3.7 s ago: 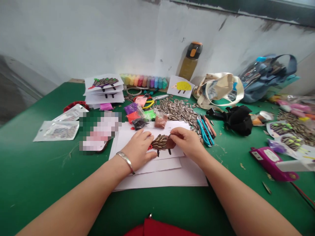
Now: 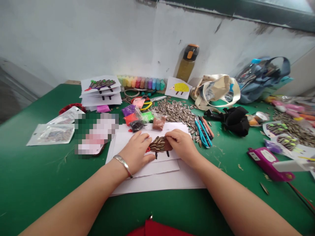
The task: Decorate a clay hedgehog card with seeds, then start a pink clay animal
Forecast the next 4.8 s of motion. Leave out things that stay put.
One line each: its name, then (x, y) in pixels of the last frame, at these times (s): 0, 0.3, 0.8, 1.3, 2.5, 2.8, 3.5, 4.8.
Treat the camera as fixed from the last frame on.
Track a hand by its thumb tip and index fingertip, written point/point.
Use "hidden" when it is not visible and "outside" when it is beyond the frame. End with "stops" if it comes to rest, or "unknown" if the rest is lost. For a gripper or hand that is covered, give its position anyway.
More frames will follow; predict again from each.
striped sunflower seed: hidden hidden hidden hidden (178, 135) (178, 135) (176, 135) (167, 137)
right hand: (169, 137)/(164, 138) (168, 137)/(164, 139) (170, 137)/(166, 139) (169, 137)/(166, 139) (180, 130)/(176, 132) (186, 133)/(182, 137) (180, 135)/(175, 136) (172, 138)/(166, 138)

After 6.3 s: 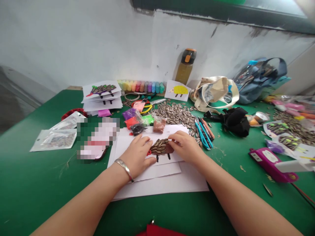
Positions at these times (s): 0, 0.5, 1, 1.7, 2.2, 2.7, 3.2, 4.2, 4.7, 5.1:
striped sunflower seed: hidden hidden hidden (177, 135) (178, 136) (170, 140) (168, 141) stops
left hand: (155, 158)/(155, 146) (155, 159)/(155, 143) (155, 160)/(155, 144) (154, 155)/(155, 144) (157, 157)/(160, 143) stops
right hand: (171, 141)/(168, 142) (172, 141)/(170, 144) (170, 141)/(169, 144) (180, 134)/(174, 132) (181, 137)/(177, 136) (174, 140)/(169, 141) (171, 140)/(169, 143) (173, 140)/(171, 142) (172, 142)/(172, 147) (172, 142)/(171, 147)

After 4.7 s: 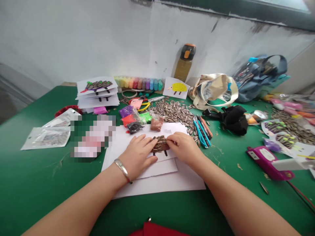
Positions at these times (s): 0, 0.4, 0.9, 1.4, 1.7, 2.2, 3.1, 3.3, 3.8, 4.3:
striped sunflower seed: hidden hidden hidden (186, 144) (186, 144) (180, 136) (159, 147) (166, 140) (166, 143) (165, 144)
left hand: (156, 158)/(158, 142) (157, 158)/(159, 141) (157, 159)/(159, 143) (157, 159)/(159, 141) (157, 159)/(159, 142) (151, 144)/(152, 137) (159, 150)/(156, 159) (155, 147)/(154, 154) (158, 154)/(161, 142) (157, 154)/(163, 145)
right hand: (169, 141)/(169, 146) (170, 141)/(169, 146) (169, 142)/(168, 146) (193, 131)/(190, 136) (189, 142)/(186, 144) (183, 138)/(176, 136) (163, 151)/(156, 150) (170, 142)/(166, 142) (171, 144)/(172, 147) (170, 146)/(171, 149)

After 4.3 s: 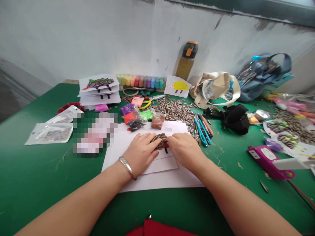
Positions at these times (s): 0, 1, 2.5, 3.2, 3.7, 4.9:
striped sunflower seed: hidden hidden hidden hidden (189, 128) (158, 145)
left hand: (157, 151)/(163, 142) (157, 151)/(163, 142) (157, 151)/(163, 142) (157, 150)/(163, 142) (154, 145)/(158, 137) (159, 148)/(158, 154)
right hand: (171, 143)/(171, 147) (171, 142)/(171, 146) (168, 138)/(169, 142) (174, 132)/(172, 136) (192, 129)/(187, 131) (164, 147)/(156, 145)

